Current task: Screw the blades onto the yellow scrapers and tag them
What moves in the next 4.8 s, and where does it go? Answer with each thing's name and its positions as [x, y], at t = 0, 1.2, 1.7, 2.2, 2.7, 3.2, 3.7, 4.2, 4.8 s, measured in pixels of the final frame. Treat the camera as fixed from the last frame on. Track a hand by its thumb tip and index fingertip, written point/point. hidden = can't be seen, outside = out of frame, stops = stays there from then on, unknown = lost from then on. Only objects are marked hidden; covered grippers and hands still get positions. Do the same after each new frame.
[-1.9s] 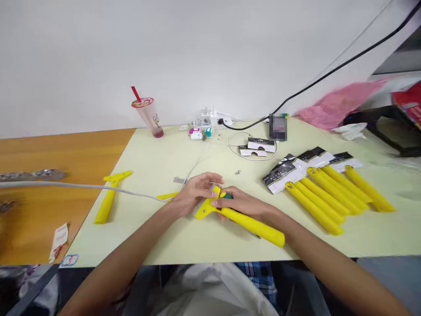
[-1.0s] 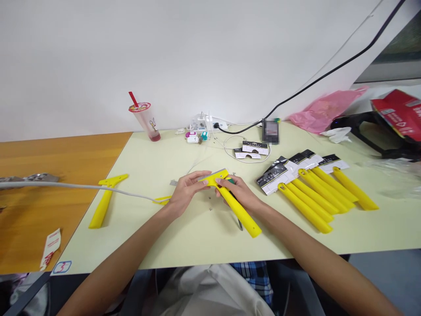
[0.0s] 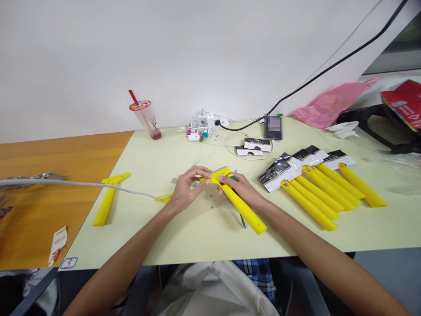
yellow scraper with blade: [234, 196] [234, 195] [234, 196] [234, 195] [234, 195] [234, 195] [233, 195] [232, 191] [240, 182]
green and yellow screwdriver: [236, 183] [236, 181] [236, 182] [236, 181] [235, 181] [235, 181] [235, 182] [239, 189] [249, 186]
left hand: [212, 180]/[210, 180] [210, 176]/[210, 174] [212, 179]/[212, 177] [211, 180]/[213, 177] [210, 180]/[212, 179] [210, 180]/[213, 177] [209, 180]/[213, 180] [205, 176]/[219, 170] [253, 189]/[247, 158]
right hand: [215, 177]/[218, 184] [218, 174]/[220, 183] [217, 175]/[220, 183] [217, 174]/[220, 182] [217, 175]/[220, 184] [217, 175]/[220, 183] [217, 175]/[219, 183] [222, 171]/[222, 176] [239, 159]/[238, 166]

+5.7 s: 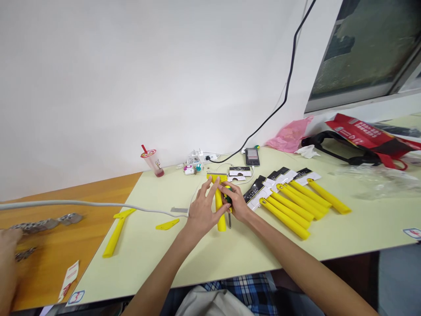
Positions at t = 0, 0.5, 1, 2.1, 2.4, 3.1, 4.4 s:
yellow scraper with blade: [219, 198] [216, 200] [206, 197] [186, 209] [186, 211] [187, 212] [192, 218]
green and yellow screwdriver: [229, 203] [228, 203] [228, 202] [227, 176] [227, 177] [225, 179] [206, 182]
left hand: [226, 204]/[219, 177] [223, 206]/[219, 179] [215, 200]/[212, 178] [188, 208]/[192, 192] [189, 208]/[192, 192] [190, 208]/[193, 191] [193, 214]/[201, 200]
right hand: [217, 187]/[221, 191] [217, 187]/[218, 190] [217, 193]/[216, 188] [225, 171]/[230, 160] [225, 176]/[231, 162] [222, 180]/[229, 166] [206, 181]/[213, 166]

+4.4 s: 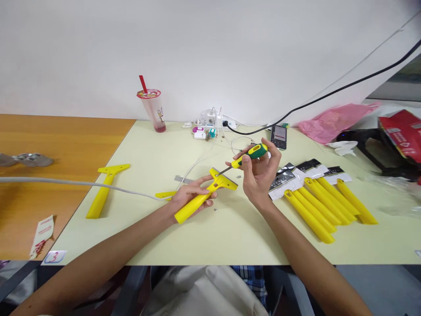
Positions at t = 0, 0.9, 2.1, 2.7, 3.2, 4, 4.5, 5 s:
green and yellow screwdriver: [243, 160] [246, 162] [229, 162] [225, 161] [231, 164] stops
left hand: [210, 193]/[216, 175] [210, 194]/[217, 176] [212, 193]/[214, 176] [211, 191]/[210, 174] [211, 189]/[211, 171] [209, 187]/[207, 170] stops
right hand: [245, 159]/[261, 139] [247, 162]/[267, 143] [229, 170]/[240, 145] [223, 166]/[237, 143] [231, 170]/[246, 148] [227, 168]/[247, 144] [228, 168]/[252, 147] [231, 168]/[255, 145]

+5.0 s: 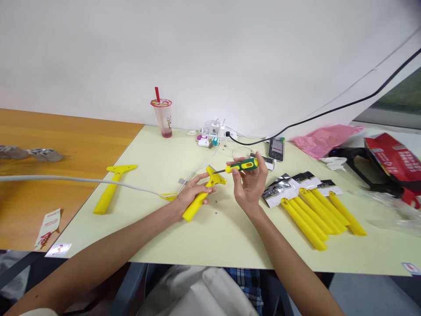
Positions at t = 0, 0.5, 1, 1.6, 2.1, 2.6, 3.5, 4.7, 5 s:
right hand: [234, 172]/[256, 153] [233, 174]/[257, 151] [231, 175]/[254, 159] [231, 171]/[248, 154] [230, 171]/[248, 149] [229, 169]/[245, 151] stops

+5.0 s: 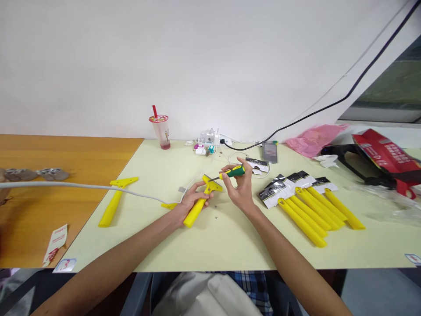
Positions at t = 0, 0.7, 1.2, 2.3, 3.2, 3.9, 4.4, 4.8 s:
green and yellow screwdriver: [228, 174] [226, 175] [225, 175] [224, 175] [259, 162] [248, 172] [248, 171] [253, 169]
right hand: [223, 175]/[235, 157] [221, 176]/[230, 161] [220, 177]/[229, 161] [219, 179]/[229, 162] [256, 160]/[277, 148] [242, 172]/[251, 157] [242, 171]/[252, 157] [246, 171]/[265, 155]

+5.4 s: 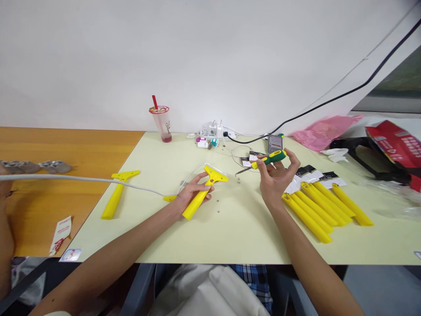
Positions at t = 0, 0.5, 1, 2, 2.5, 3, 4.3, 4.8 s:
green and yellow screwdriver: [262, 162] [253, 164] [248, 166] [248, 166] [248, 167] [251, 166] [241, 171] [243, 170]
right hand: [260, 162]/[283, 149] [250, 163]/[270, 154] [246, 165]/[267, 155] [244, 166]/[266, 155] [245, 167]/[266, 155] [247, 166]/[269, 154] [235, 179]/[255, 163] [239, 176]/[254, 155]

